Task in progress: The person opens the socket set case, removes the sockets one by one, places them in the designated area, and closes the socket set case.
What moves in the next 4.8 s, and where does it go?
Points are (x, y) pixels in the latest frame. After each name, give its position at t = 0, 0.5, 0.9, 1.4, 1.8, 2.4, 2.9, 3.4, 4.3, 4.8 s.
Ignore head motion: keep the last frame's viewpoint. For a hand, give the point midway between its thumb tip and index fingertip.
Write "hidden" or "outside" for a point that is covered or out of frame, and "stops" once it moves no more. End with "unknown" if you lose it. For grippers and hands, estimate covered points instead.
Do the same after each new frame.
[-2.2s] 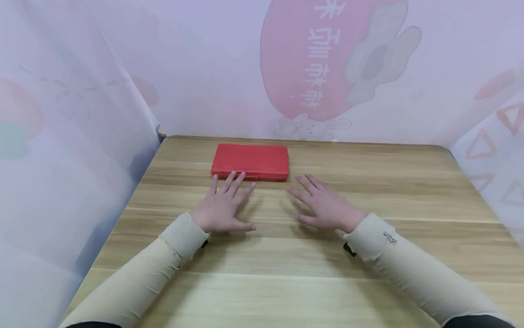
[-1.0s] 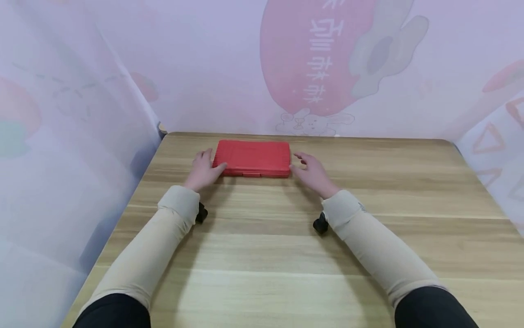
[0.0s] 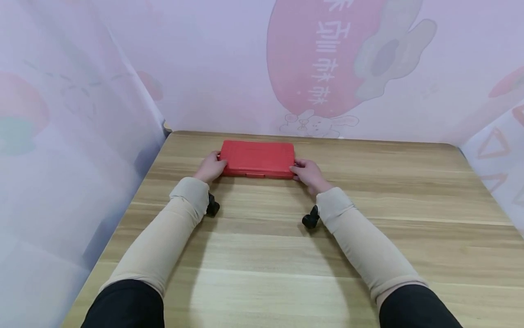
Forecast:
red socket set case: (258, 159) (267, 165) (277, 170) (288, 174) (299, 179) (302, 179) (303, 179) (304, 180) (305, 181) (313, 184)
left hand: (215, 155) (225, 162) (235, 168) (246, 173) (256, 176) (271, 179) (271, 180) (271, 179) (273, 182) (280, 184)
right hand: (282, 163) (293, 169) (304, 174) (315, 178) (327, 183) (332, 199) (308, 202) (300, 195) (301, 196) (309, 198)

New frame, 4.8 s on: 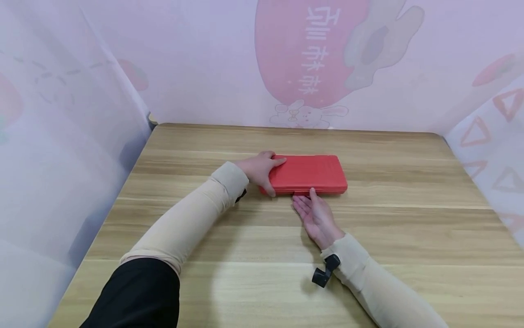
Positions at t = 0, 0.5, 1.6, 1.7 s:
left hand: (271, 176) (276, 175) (270, 158) (269, 152)
right hand: (301, 190) (305, 191) (337, 180) (337, 180)

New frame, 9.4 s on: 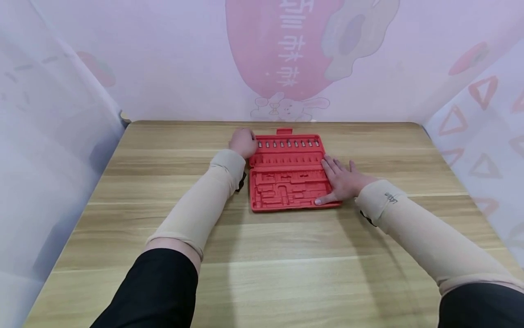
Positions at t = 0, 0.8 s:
left hand: (245, 143) (235, 138)

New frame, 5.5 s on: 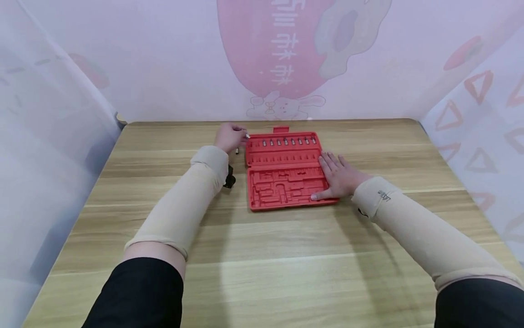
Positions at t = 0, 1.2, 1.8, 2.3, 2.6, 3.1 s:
small silver socket: (247, 137) (230, 149) (234, 151) (234, 152) (234, 152) hidden
left hand: (237, 131) (221, 144) (221, 148) (221, 147) (221, 147) (233, 135)

